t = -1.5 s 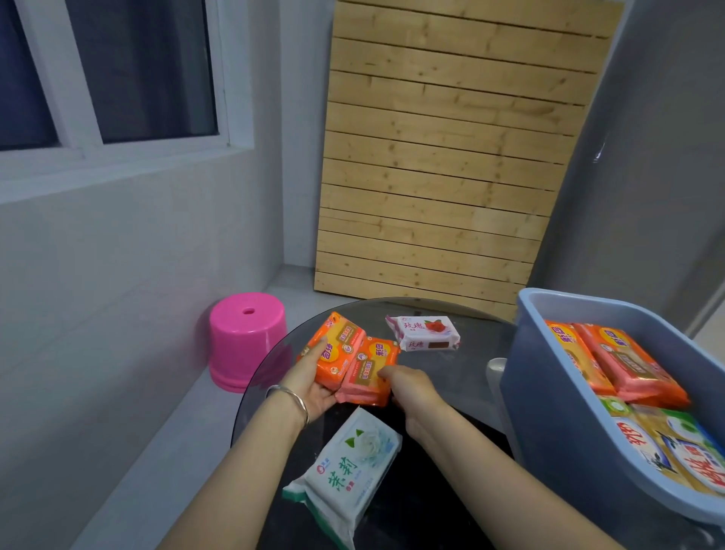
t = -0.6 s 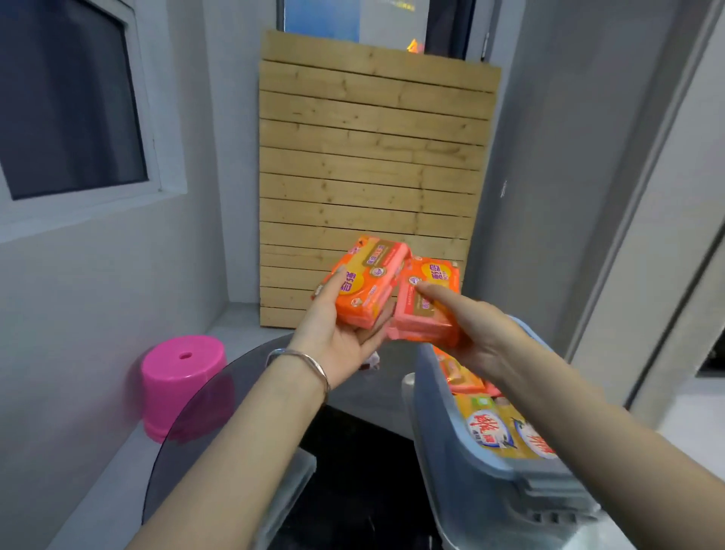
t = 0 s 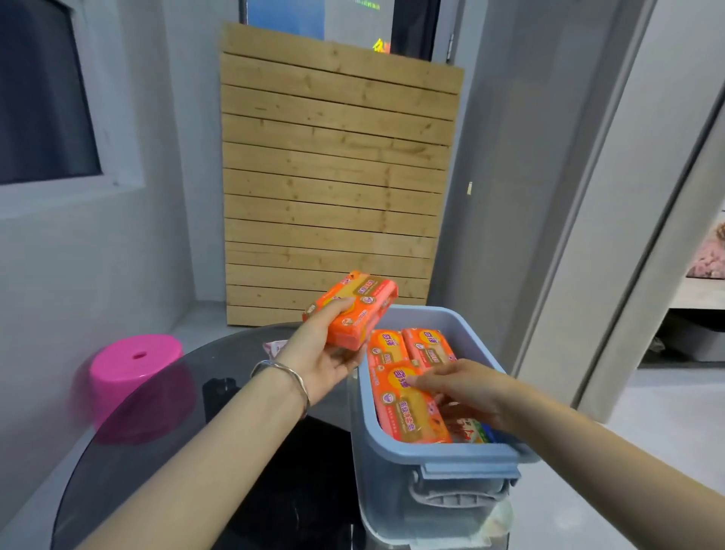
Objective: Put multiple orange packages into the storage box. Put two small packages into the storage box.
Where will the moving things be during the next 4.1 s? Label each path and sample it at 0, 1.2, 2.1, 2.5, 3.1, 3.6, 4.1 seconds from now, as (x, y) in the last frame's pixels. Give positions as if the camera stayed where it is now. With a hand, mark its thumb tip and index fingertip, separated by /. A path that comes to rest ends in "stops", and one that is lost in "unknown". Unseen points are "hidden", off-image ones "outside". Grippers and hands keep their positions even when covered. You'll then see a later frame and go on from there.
orange soap package: (353, 307) (460, 391) (479, 395) (487, 397) stops
white and green soap package: (184, 484) (184, 484) (184, 484) (189, 480) (209, 399) (221, 392) (216, 384)
white and pink soap package: (276, 348) (276, 348) (276, 348) (276, 348) (289, 353) (291, 352) (255, 334)
left hand: (360, 302)/(357, 311) (427, 366)/(421, 376) (269, 412)/(261, 373) (214, 486)/(201, 454) (235, 401)/(224, 373) (242, 400)/(227, 380) (247, 390)/(231, 373)
right hand: (402, 383)/(403, 390) (449, 346)/(445, 356) (315, 336)/(302, 339) (261, 386)/(267, 384) (267, 366)/(314, 342) (270, 359)/(319, 334) (232, 342)/(295, 309)

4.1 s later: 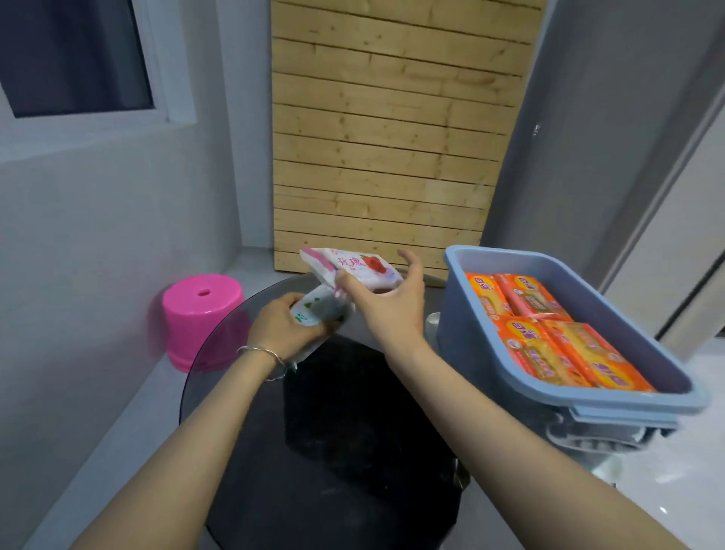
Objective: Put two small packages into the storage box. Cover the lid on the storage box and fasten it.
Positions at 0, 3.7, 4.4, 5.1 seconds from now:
white and green soap package: (315, 316) (345, 284) stops
white and pink soap package: (352, 269) (343, 254) stops
blue plastic storage box: (549, 357) (374, 334) (410, 412) (410, 412)
white box lid with handle: (433, 328) (433, 328) (433, 328) (557, 234)
left hand: (341, 325)/(320, 309) (319, 253)/(291, 252) (485, 329)/(457, 296) (493, 276)/(450, 255)
right hand: (338, 274)/(393, 245) (438, 259)/(397, 285) (505, 500)/(483, 444) outside/(719, 200)

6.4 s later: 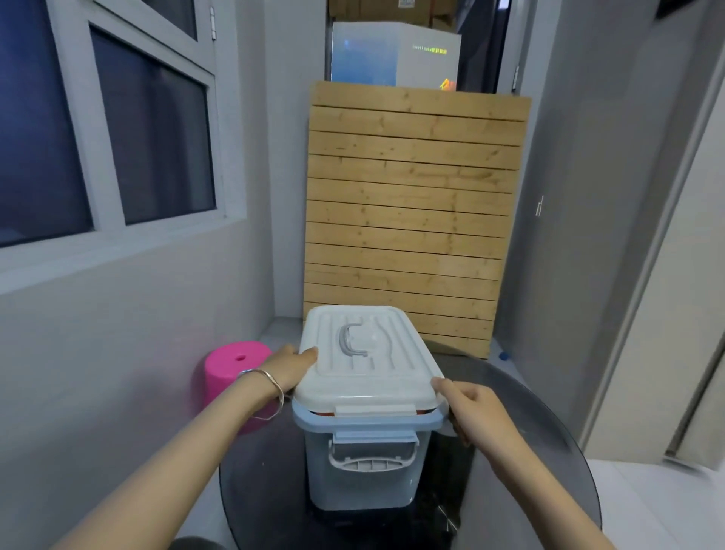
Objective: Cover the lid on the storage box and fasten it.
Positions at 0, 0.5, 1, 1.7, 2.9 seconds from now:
blue plastic storage box: (366, 442) (366, 452) (402, 411) (420, 404) (404, 408)
white box lid with handle: (366, 355) (367, 363) (408, 349) (416, 346) (443, 365)
left hand: (318, 347)/(304, 362) (316, 360)/(320, 381) (393, 365)/(387, 377) (358, 324)/(363, 338) (342, 347)/(342, 329)
right hand: (431, 376)/(442, 404) (426, 381)/(432, 410) (474, 387)/(478, 394) (497, 366)/(510, 360) (346, 319)/(338, 312)

